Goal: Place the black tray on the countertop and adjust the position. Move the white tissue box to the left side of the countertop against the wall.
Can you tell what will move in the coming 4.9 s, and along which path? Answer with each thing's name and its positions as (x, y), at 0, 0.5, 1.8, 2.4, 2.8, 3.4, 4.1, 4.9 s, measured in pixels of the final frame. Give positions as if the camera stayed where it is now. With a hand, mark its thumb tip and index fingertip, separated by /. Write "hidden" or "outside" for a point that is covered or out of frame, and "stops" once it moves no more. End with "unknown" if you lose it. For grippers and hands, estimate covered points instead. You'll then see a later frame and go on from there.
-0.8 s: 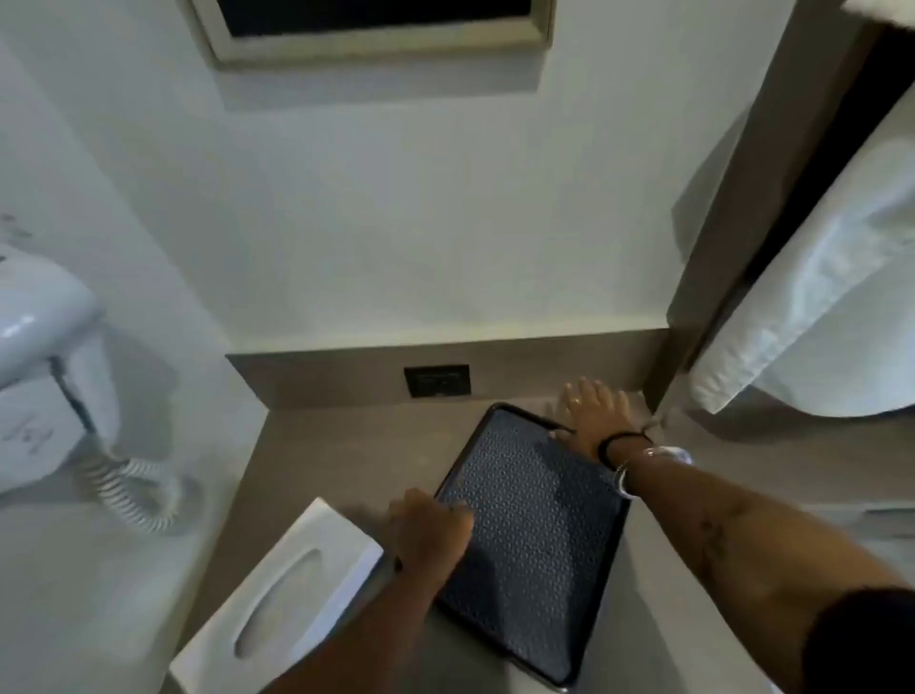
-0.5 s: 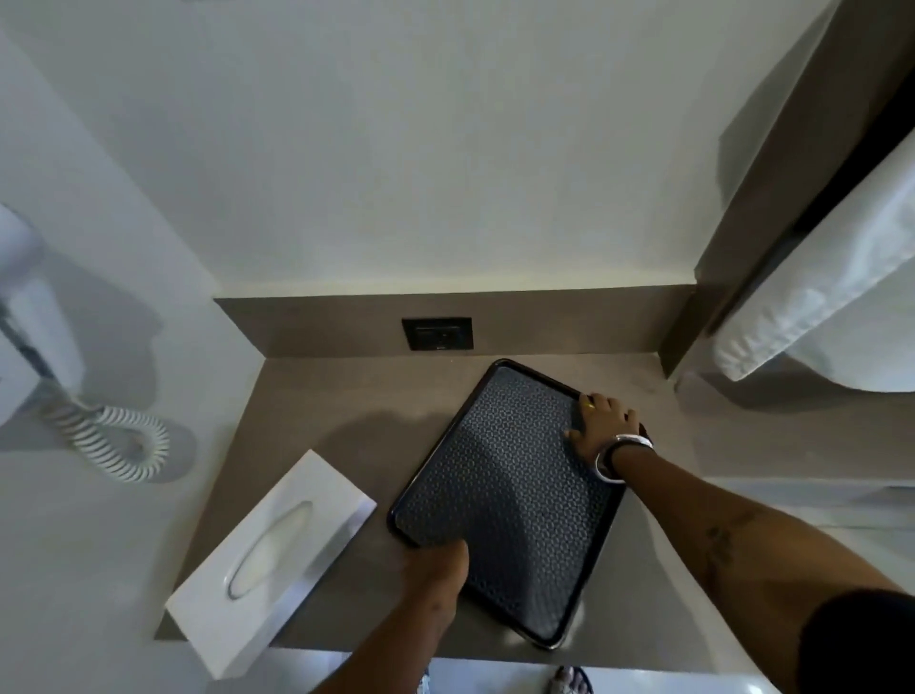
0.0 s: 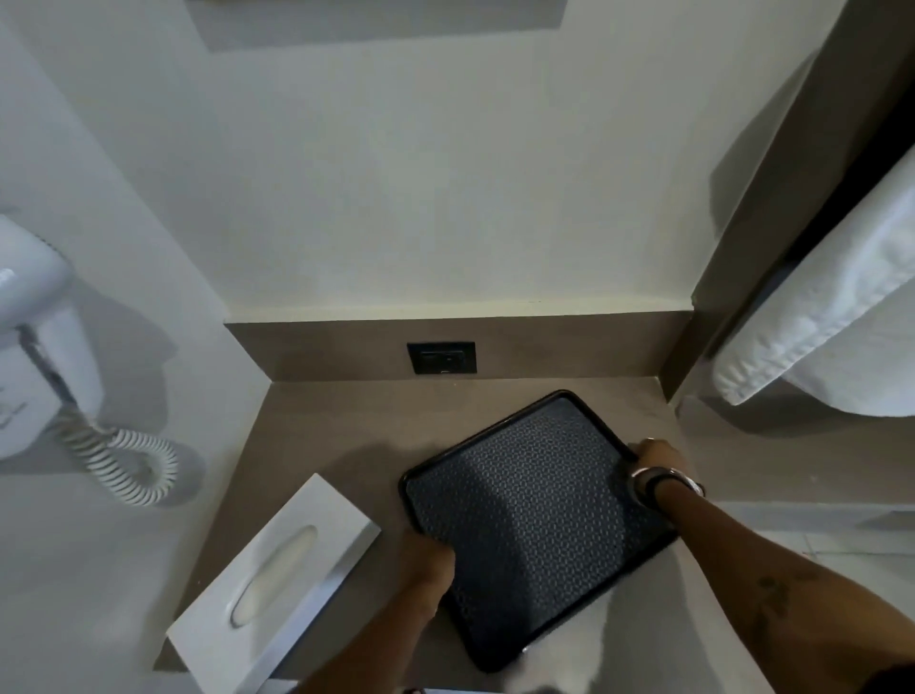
black textured tray: (535, 521) (524, 521) (521, 504) (523, 462) (522, 450) stops
white tissue box: (274, 578) (274, 578) (274, 578) (274, 578) (274, 578) (274, 578) (270, 575) (264, 437)
left hand: (443, 546)/(449, 553) (415, 499)/(422, 503) (497, 650)/(475, 580) (499, 584)/(476, 523) (500, 565)/(476, 503) (482, 548)/(462, 487) (328, 613)/(278, 516) (317, 437)/(253, 397)
right hand: (631, 466)/(626, 468) (641, 541)/(634, 536) (513, 651)/(543, 587) (510, 585)/(538, 534) (517, 560)/(537, 510) (491, 583)/(516, 530) (387, 633)/(417, 569) (389, 635)/(415, 567)

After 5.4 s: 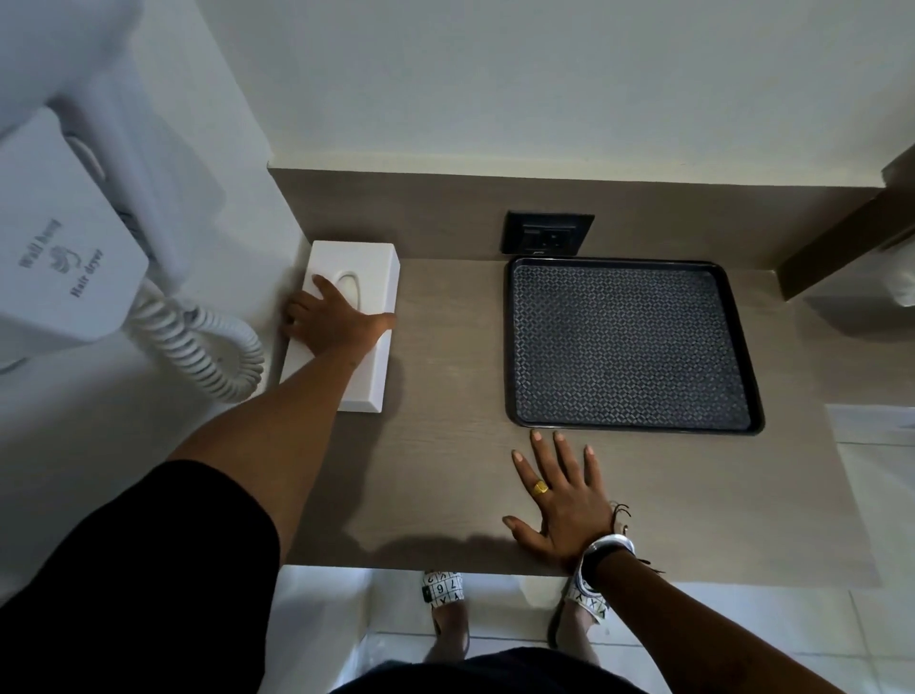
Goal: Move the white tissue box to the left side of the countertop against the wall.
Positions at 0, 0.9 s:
left hand: (396, 321)/(317, 281) (410, 358)/(352, 305)

